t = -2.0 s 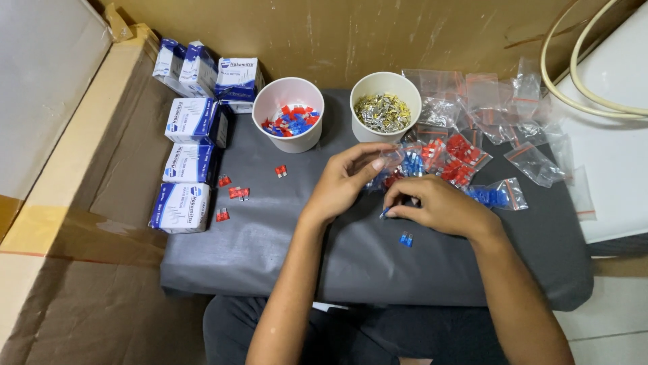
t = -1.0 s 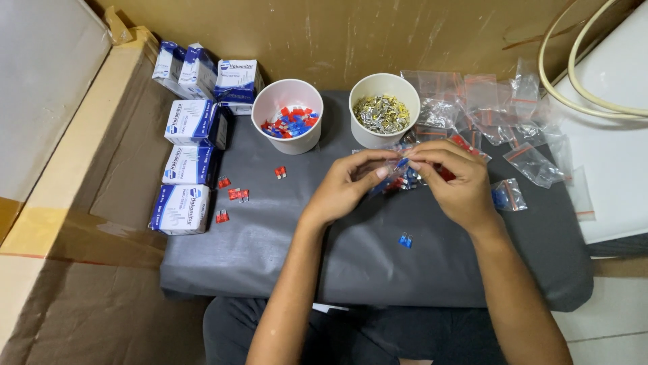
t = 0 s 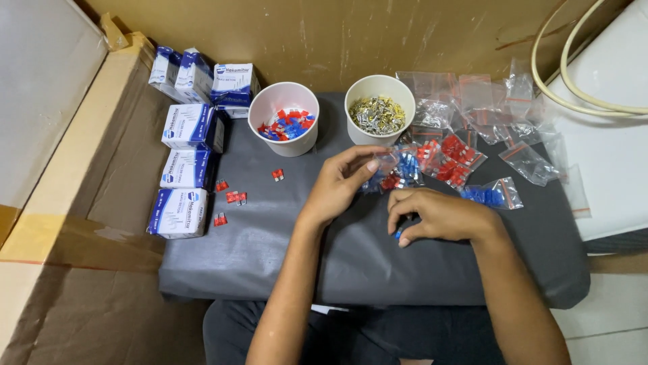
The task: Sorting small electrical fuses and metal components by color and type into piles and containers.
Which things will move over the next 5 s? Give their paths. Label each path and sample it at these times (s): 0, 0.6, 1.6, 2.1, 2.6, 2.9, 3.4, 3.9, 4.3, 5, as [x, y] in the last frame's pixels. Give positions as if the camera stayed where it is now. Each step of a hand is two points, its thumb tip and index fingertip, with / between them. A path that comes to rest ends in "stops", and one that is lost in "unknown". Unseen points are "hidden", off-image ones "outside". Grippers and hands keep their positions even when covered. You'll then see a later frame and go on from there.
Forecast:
clear zip bag of blue fuses: [377, 173] [380, 175] [386, 174] [394, 169] stops
blue blade fuse: [399, 235] [397, 183] hidden hidden hidden hidden hidden hidden hidden hidden
left hand: [378, 163]/[385, 146] [382, 167]/[389, 148] [380, 167]/[392, 152] [396, 190]/[399, 160] [396, 186]/[395, 158] [389, 182]/[387, 172] [387, 177]/[386, 169] [395, 182]/[400, 163] [394, 190]/[392, 160] [395, 190]/[394, 159]
right hand: [402, 244]/[393, 233] [402, 186]/[400, 177] [401, 175]/[404, 153] [404, 167]/[414, 158] [410, 162]/[414, 157] [407, 164]/[409, 157] [406, 167]/[405, 164] [409, 163]/[410, 159] [402, 171]/[408, 153] [404, 168]/[410, 153]

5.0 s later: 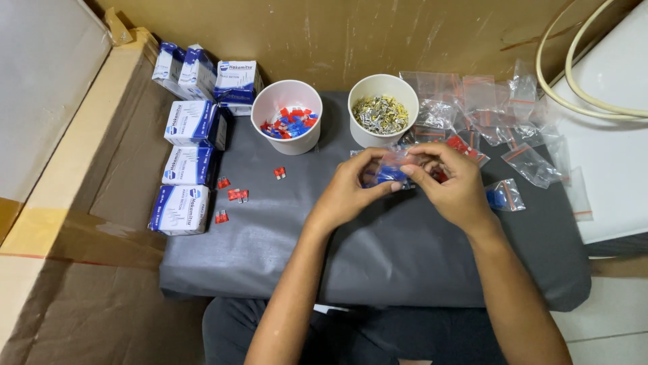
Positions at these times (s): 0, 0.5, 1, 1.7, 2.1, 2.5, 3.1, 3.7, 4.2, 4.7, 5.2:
clear zip bag of blue fuses: [391, 169] [391, 169] [392, 174] [389, 172] [387, 172] [383, 173] [382, 175] [382, 174] [384, 177] [386, 169] [399, 156]
left hand: [395, 189]/[394, 158] [400, 190]/[394, 158] [384, 165]/[388, 160] [387, 168]/[390, 163] [387, 168]/[390, 165] [390, 172]/[390, 166] [389, 175]/[391, 171] [390, 170]/[390, 167] [388, 171]/[390, 170] [394, 172]/[392, 157] [390, 174]/[387, 154]
right hand: [404, 167]/[410, 152] [405, 167]/[408, 153] [405, 168]/[410, 154] [409, 169]/[413, 157] [409, 170]/[413, 158] [404, 172]/[407, 159] [402, 174]/[404, 160] [404, 172]/[405, 159] [398, 174]/[400, 158] [409, 169]/[415, 161] [411, 162]/[420, 132]

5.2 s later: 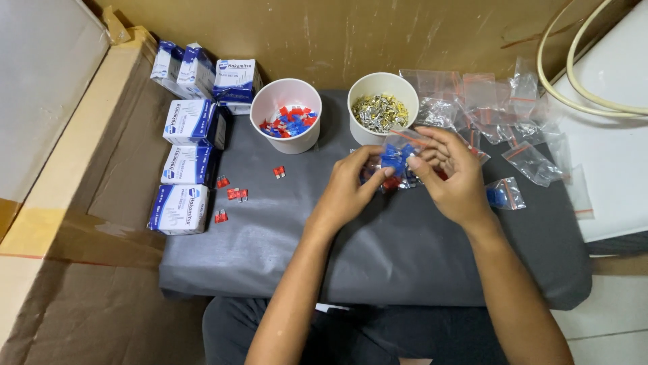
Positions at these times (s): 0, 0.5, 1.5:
right hand: [410, 160]/[420, 129] [405, 164]/[412, 134] [403, 170]/[400, 156]

